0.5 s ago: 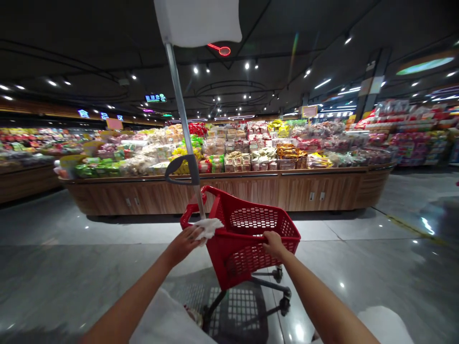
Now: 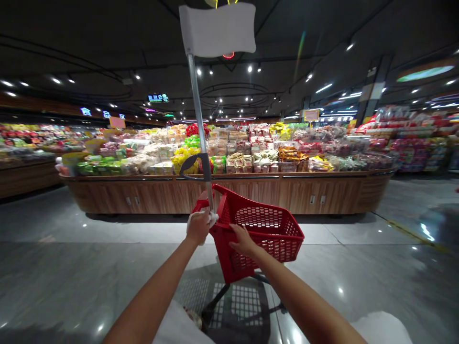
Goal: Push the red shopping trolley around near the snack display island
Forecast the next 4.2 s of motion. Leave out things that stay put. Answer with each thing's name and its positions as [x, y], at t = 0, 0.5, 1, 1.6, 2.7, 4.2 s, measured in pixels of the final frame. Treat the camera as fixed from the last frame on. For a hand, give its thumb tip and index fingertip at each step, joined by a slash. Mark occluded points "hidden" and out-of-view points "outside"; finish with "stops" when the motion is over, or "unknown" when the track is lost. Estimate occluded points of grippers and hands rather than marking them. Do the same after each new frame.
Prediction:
red shopping trolley: [247, 232] [262, 229] [268, 225] [269, 226] [254, 226] [254, 225]
white cleaning wipe: [209, 219] [241, 232] [251, 217] [256, 211] [230, 210] [240, 215]
left hand: [212, 219]/[213, 216] [237, 232]/[245, 224] [255, 225]/[257, 218] [262, 216]/[263, 213] [237, 211]/[240, 208] [253, 219]/[254, 218]
right hand: [232, 244]/[228, 225] [256, 232]/[251, 228] [263, 225]/[265, 214] [264, 226]/[272, 231] [272, 220]/[273, 228] [269, 221]/[270, 229]

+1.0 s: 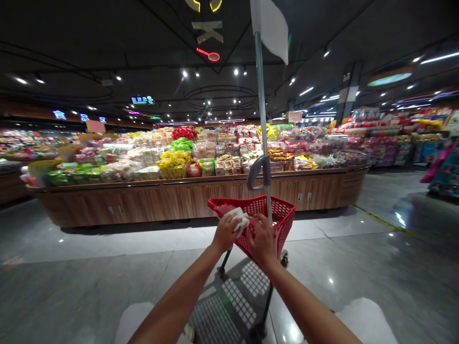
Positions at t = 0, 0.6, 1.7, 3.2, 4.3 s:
red shopping trolley: [255, 226] [256, 227] [242, 228] stops
white cleaning wipe: [238, 220] [243, 214] [217, 214] [227, 218] [229, 217]
left hand: [242, 228]/[245, 220] [248, 218]/[250, 214] [225, 214]/[227, 212] [240, 221]/[242, 220] [237, 211]/[236, 214]
right hand: [250, 227]/[251, 215] [251, 227]/[259, 232] [259, 221]/[261, 229] stops

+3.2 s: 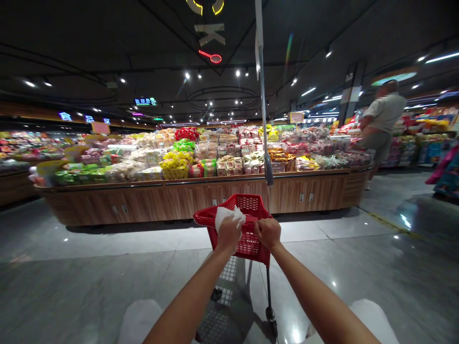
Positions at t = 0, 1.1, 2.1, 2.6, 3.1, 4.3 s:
red shopping trolley: [242, 227] [242, 228] [238, 230] [236, 234] stops
white cleaning wipe: [228, 218] [230, 217] [218, 233] [242, 231] [228, 237] [236, 243]
left hand: [241, 221]/[243, 220] [238, 211]/[237, 214] [223, 229]/[227, 234] [247, 227]/[253, 232] [238, 230]/[240, 236] [241, 241]/[245, 236]
right hand: [256, 222]/[258, 230] [257, 220]/[260, 227] [249, 218]/[253, 224] [252, 238]/[253, 240] [272, 229]/[274, 236] [262, 230]/[265, 236]

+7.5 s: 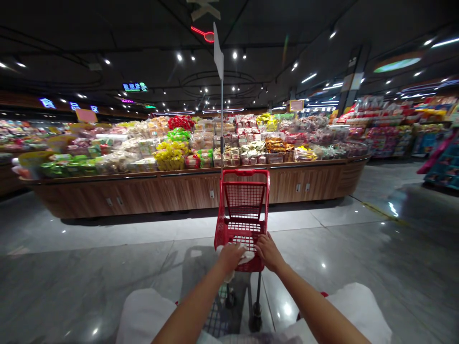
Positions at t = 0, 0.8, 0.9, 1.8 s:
red shopping trolley: [242, 220] [240, 221] [239, 221] [232, 224]
white cleaning wipe: [240, 254] [231, 253] [230, 247] [207, 217]
left hand: [243, 256]/[244, 252] [230, 261]/[237, 252] [230, 259]/[239, 250] [206, 222]/[213, 218]
right hand: [256, 245]/[255, 250] [262, 243]/[263, 253] [265, 241]/[265, 251] [261, 248]/[266, 258]

